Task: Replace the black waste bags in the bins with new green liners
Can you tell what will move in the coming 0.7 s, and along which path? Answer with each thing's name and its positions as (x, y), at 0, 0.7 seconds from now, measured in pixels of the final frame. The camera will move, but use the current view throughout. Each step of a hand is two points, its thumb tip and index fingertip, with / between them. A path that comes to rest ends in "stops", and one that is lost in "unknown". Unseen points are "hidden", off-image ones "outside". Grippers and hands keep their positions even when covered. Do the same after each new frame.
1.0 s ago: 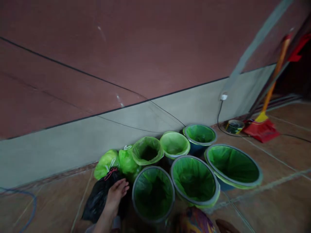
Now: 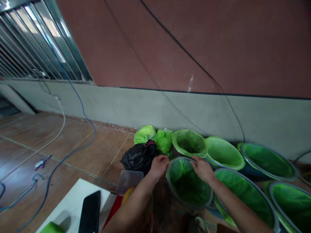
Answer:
dark bin with grey rim and green liner: (190, 182) (184, 176)
left hand: (169, 161)/(169, 159) (183, 172)/(181, 171)
right hand: (192, 162)/(192, 158) (174, 147)/(174, 148)

